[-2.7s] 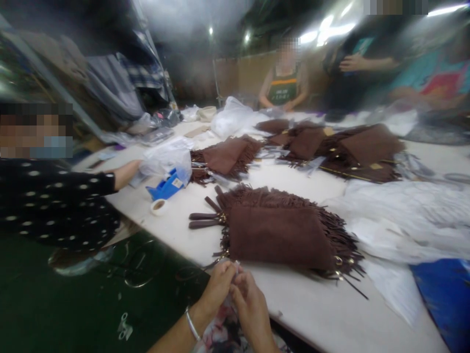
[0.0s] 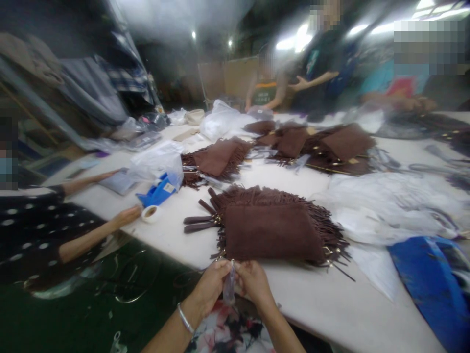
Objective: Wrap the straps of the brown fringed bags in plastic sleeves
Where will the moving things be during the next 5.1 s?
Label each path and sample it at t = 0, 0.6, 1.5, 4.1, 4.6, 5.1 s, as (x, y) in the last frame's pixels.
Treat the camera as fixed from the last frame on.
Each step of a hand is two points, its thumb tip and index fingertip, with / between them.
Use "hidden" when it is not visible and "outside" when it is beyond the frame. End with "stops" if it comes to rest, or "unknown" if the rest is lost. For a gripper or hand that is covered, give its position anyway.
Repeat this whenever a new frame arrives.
clear plastic strap sleeve: (229, 285) (229, 280) (227, 284) (250, 257) stops
clear plastic strap sleeve: hidden hidden hidden hidden (361, 227) (381, 252)
left hand: (235, 263)/(239, 271) (232, 285)/(235, 287) (224, 293)/(230, 309) unknown
right hand: (236, 262)/(241, 273) (264, 256)/(262, 267) (264, 256)/(263, 268) (360, 225)/(356, 228) (367, 225)/(367, 232) (384, 238)/(382, 242)

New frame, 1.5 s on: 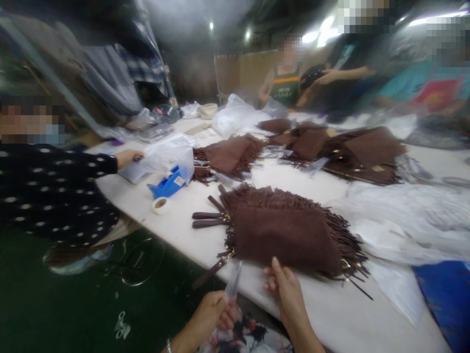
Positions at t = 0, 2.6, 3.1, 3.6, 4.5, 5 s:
clear plastic strap sleeve: (233, 284) (258, 260) stops
clear plastic strap sleeve: hidden hidden (384, 242) (409, 273) (232, 315) (200, 325)
right hand: (275, 261)/(272, 273) (384, 239)/(378, 242) (393, 240)/(392, 248) (415, 258)/(411, 261) (264, 292)/(267, 300) (222, 292)/(225, 295)

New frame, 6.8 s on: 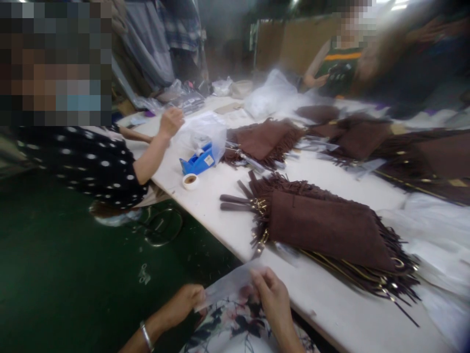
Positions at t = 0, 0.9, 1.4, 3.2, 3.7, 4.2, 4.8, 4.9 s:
clear plastic strap sleeve: (230, 284) (233, 279) (235, 282) (225, 276) (229, 276) (233, 277) (246, 267) (249, 264)
brown fringed bag with strap: (324, 228) (324, 228) (324, 228) (304, 220) (303, 217) (303, 215) (321, 228) (321, 230)
left hand: (211, 292)/(208, 303) (230, 274)/(231, 280) (230, 274)/(234, 280) (217, 273)/(218, 276) (156, 266)/(168, 261) (235, 275)/(232, 276) (248, 256)/(248, 259) (252, 253)/(251, 256)
right hand: (255, 268)/(257, 283) (249, 266)/(248, 273) (258, 273)/(257, 283) (235, 242)/(240, 246) outside unknown

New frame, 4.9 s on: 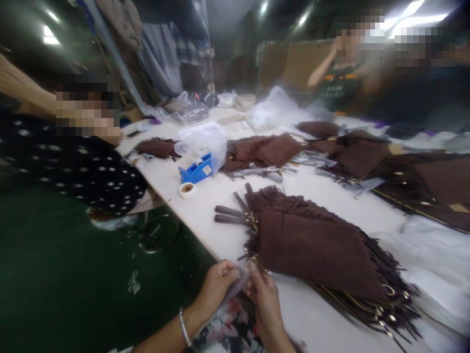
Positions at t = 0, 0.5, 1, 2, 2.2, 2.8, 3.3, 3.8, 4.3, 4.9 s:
clear plastic strap sleeve: (237, 283) (243, 278) (247, 276) (252, 264) (257, 259) (240, 304) (245, 293) (243, 295) (238, 298) (244, 292)
left hand: (241, 272)/(240, 274) (245, 268)/(244, 271) (245, 261)/(247, 267) (250, 256)/(251, 264) (256, 255)/(258, 261) (261, 257)/(257, 262) (250, 261)/(250, 270) (253, 274)/(249, 273) (249, 282)/(247, 280) (253, 273)/(250, 276)
right hand: (252, 266)/(250, 276) (250, 278)/(247, 280) (258, 273)/(254, 274) (263, 268)/(258, 256) (264, 268)/(258, 256) (253, 285)/(244, 286) (249, 283)/(242, 287) (257, 284)/(248, 285) (253, 280)/(249, 287) (258, 277)/(253, 282)

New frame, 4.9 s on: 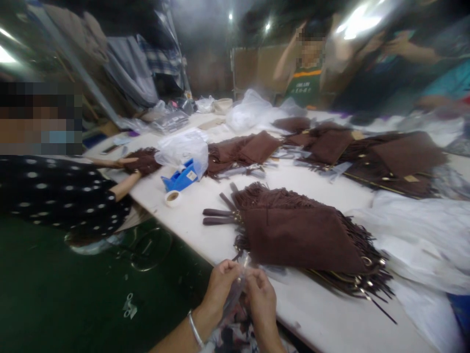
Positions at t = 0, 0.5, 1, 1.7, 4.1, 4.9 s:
clear plastic strap sleeve: (236, 287) (236, 287) (238, 283) (241, 280) hidden (229, 300)
right hand: (248, 270)/(245, 277) (249, 269)/(245, 274) (249, 264)/(246, 271) (252, 262)/(249, 269) outside unknown

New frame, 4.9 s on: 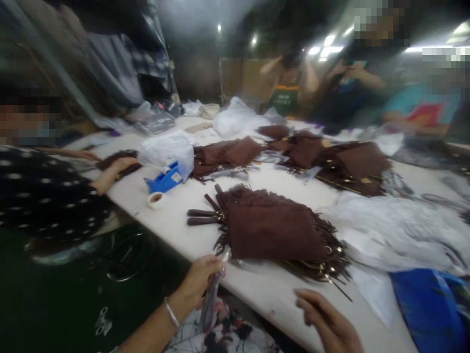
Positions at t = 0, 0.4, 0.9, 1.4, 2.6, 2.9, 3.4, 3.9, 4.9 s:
clear plastic strap sleeve: (211, 292) (214, 275) (215, 272) (216, 271) (217, 274) (222, 267) (211, 272) (222, 271) (213, 289)
left hand: (226, 263)/(223, 264) (223, 268)/(222, 265) (223, 274)/(223, 266) (224, 274)/(224, 266) (222, 264)/(222, 268) (219, 263)/(223, 263) (220, 273)/(227, 269) (221, 270)/(228, 267) (221, 267)/(220, 271)

